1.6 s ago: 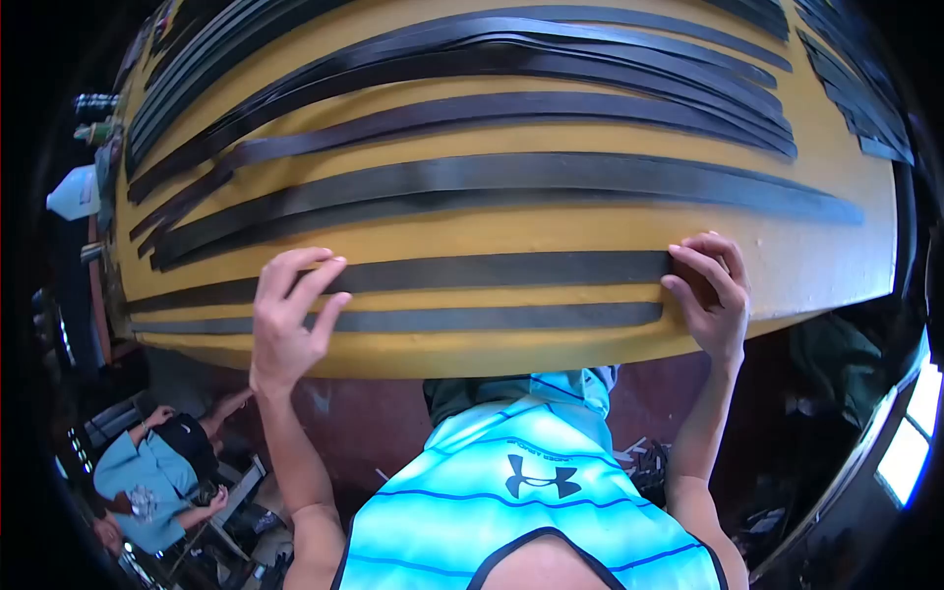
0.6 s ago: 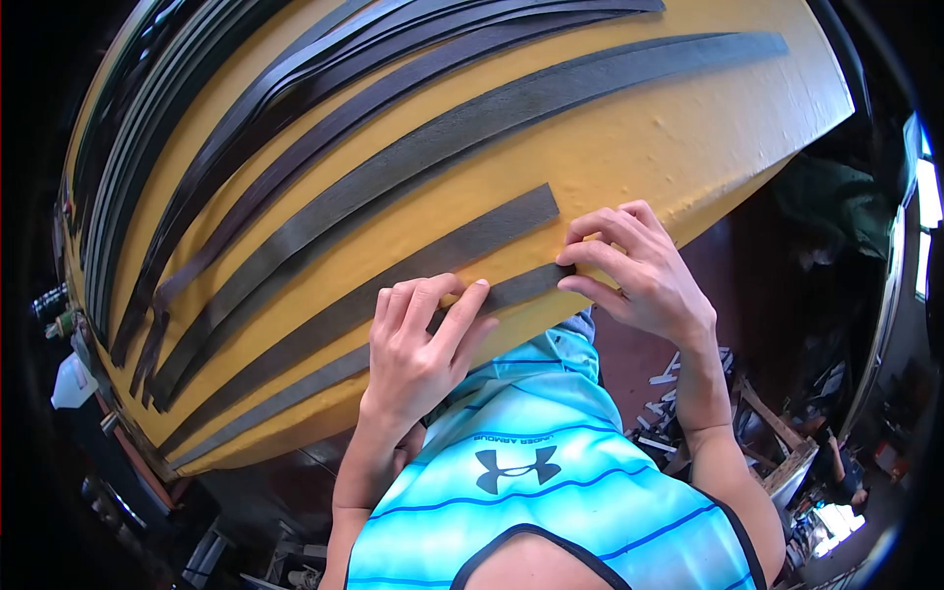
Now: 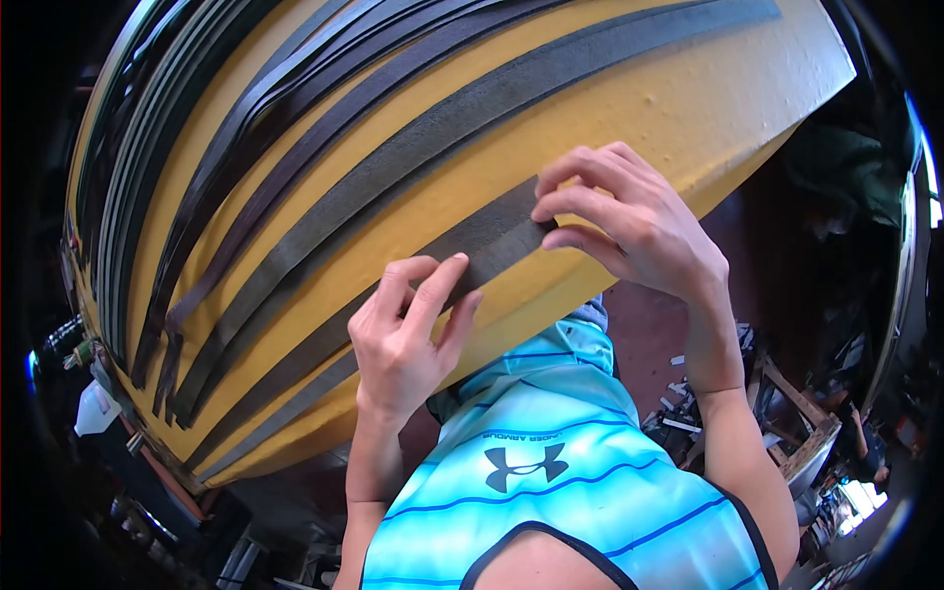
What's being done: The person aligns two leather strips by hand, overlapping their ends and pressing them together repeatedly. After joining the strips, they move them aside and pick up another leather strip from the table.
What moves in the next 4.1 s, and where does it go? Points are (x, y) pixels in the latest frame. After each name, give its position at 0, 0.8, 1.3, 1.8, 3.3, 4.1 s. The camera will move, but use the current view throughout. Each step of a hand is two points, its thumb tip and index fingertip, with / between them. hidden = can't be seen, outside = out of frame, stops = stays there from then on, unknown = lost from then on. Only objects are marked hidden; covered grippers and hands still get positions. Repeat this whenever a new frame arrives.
narrow gray leather strip: (333, 376) (316, 372) (310, 377) (310, 376) (316, 371) (318, 372)
left hand: (465, 294)/(460, 258) (450, 273)/(445, 233) stops
right hand: (552, 245)/(553, 217) (552, 211)/(537, 181) stops

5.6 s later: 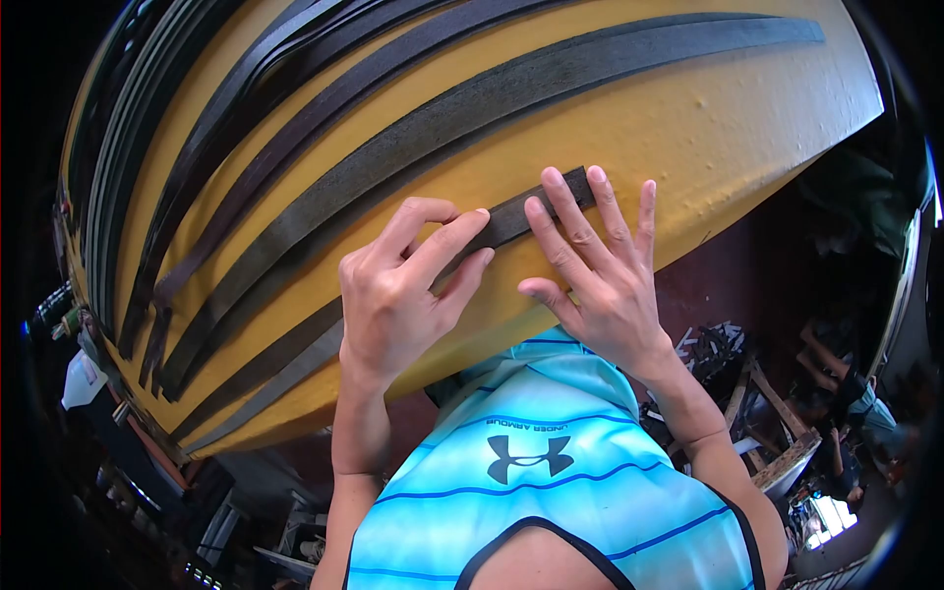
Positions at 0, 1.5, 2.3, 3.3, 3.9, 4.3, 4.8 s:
narrow gray leather strip: (327, 348) (357, 335) (380, 317) (348, 335) stops
wider dark leather strip: (327, 319) (350, 332) (380, 301) (336, 330) stops
left hand: (470, 255)/(481, 217) (370, 337)/(362, 297) (373, 335)/(368, 295) (379, 329)/(371, 292) unknown
right hand: (520, 289)/(524, 209) (614, 203)/(613, 177) (600, 230)/(577, 207) (557, 232)/(546, 203) (540, 241)/(516, 214) (525, 249)/(497, 226) (505, 259)/(484, 235)

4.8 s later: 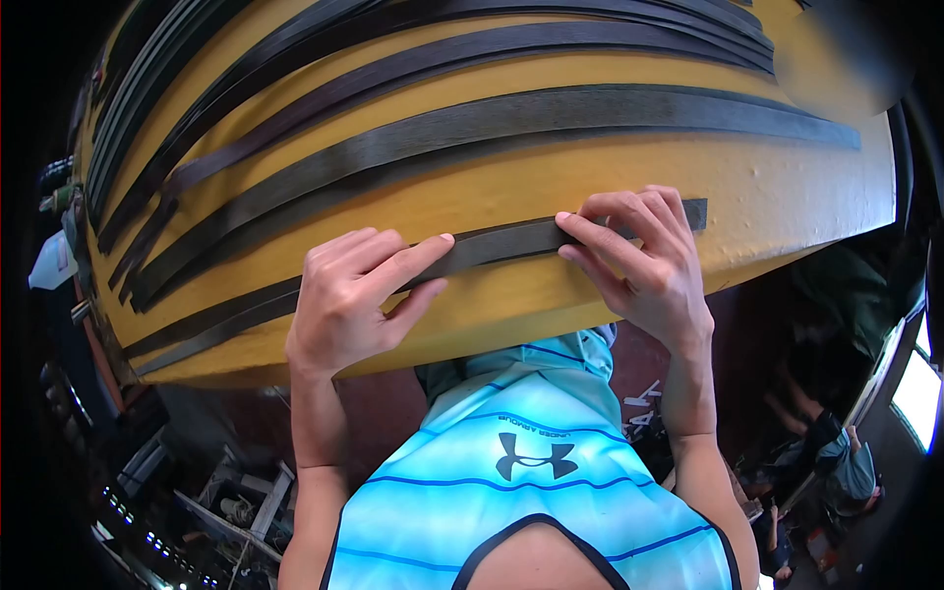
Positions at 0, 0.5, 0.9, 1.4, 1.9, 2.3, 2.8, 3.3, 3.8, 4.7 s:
narrow gray leather strip: (398, 277) (398, 275) (394, 274) (392, 276) (413, 272) (410, 275) (415, 268) stops
right hand: (573, 251)/(567, 221) (548, 255)/(541, 228) (537, 255)/(532, 226) (511, 257)/(513, 227) (468, 317)/(467, 232) (627, 255)/(656, 184) outside/(619, 570) (650, 584)/(667, 555) outside (539, 524)/(550, 506)

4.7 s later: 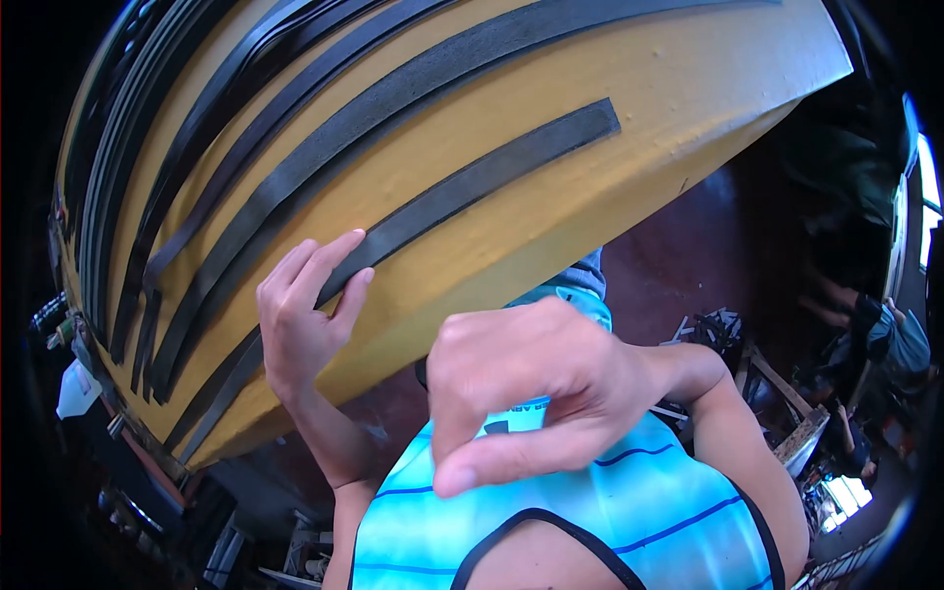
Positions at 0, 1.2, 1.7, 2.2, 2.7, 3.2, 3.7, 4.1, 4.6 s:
narrow gray leather strip: (339, 277) (337, 282) (341, 282) (330, 286) (349, 268) (384, 244) (401, 235) (396, 237) (389, 241)
wider dark leather strip: (336, 268) (333, 273) (337, 273) (323, 273) (343, 256) (378, 232) (394, 219) (389, 222) (383, 227)
left hand: (358, 270)/(355, 233) (360, 272)/(356, 233) (369, 277)/(359, 239) (295, 329)/(271, 317) (312, 319)/(279, 311) (363, 301)/(327, 268) (357, 305)/(330, 262) (356, 301)/(331, 259) (358, 300)/(336, 257)
right hand: (460, 495)/(463, 472) (448, 297)/(444, 285) (420, 241)/(394, 208) (421, 244)/(404, 214) (473, 203)/(457, 172) (569, 153)/(547, 122) (528, 171)/(509, 144) (520, 178)/(501, 152) (502, 189)/(484, 161)

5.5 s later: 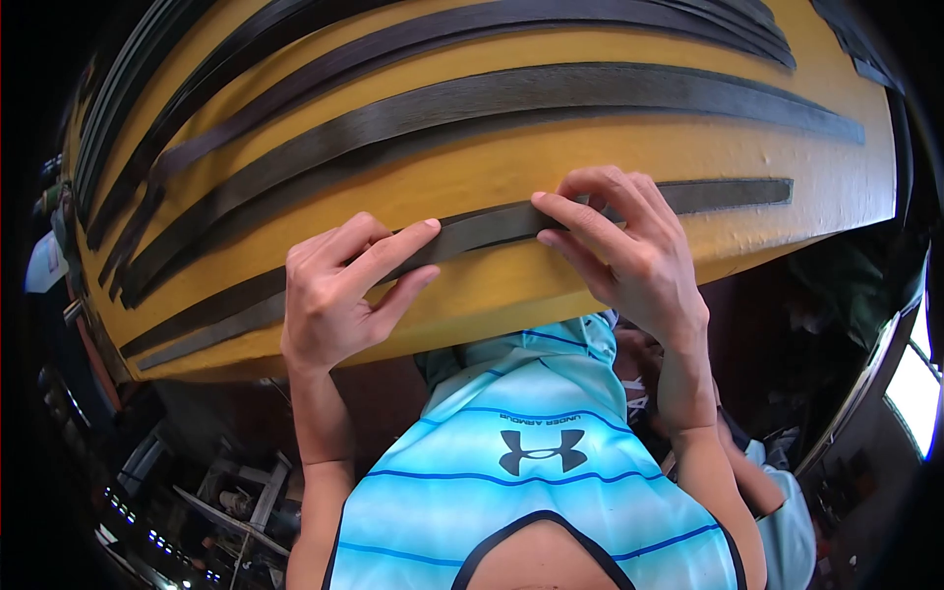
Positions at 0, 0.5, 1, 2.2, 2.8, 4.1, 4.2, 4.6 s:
narrow gray leather strip: (447, 242) (432, 241) (431, 241) (471, 242) (454, 257) (554, 230) stops
wider dark leather strip: (447, 226) (431, 232) (430, 232) (471, 232) (450, 234) (554, 215) stops
right hand: (555, 236)/(546, 203) (520, 244)/(512, 211) (499, 247)/(493, 218) (634, 241)/(645, 188) (566, 233)/(557, 199) (661, 228)/(665, 196) (654, 226)/(658, 195) (655, 223)/(656, 199)

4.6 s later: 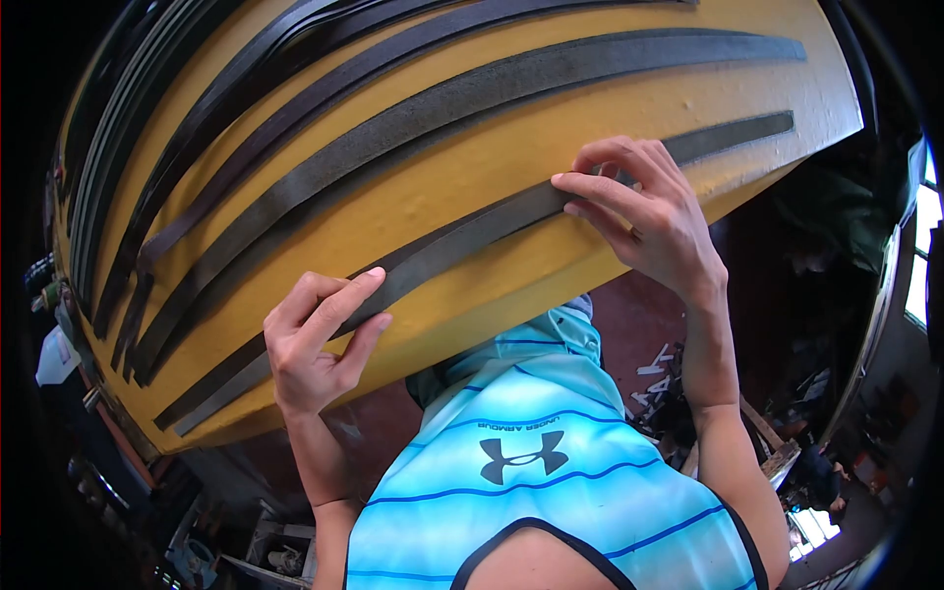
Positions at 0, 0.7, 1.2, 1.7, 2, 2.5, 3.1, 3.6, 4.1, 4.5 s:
narrow gray leather strip: (463, 239) (453, 246) (448, 247) (443, 250) (432, 254) (426, 258) (415, 264) (410, 267) (431, 256) (470, 235)
wider dark leather strip: (457, 227) (447, 233) (443, 235) (437, 238) (427, 243) (421, 247) (412, 256) (408, 260) (429, 249) (468, 227)
right hand: (575, 206)/(563, 182) (565, 212)/(539, 184) (549, 221)/(532, 193) (532, 229)/(517, 201) (521, 231)/(505, 203) (487, 248)/(469, 221) (456, 258)/(442, 233) (446, 269)/(428, 244) (518, 275)/(514, 190) (423, 295)/(405, 260)

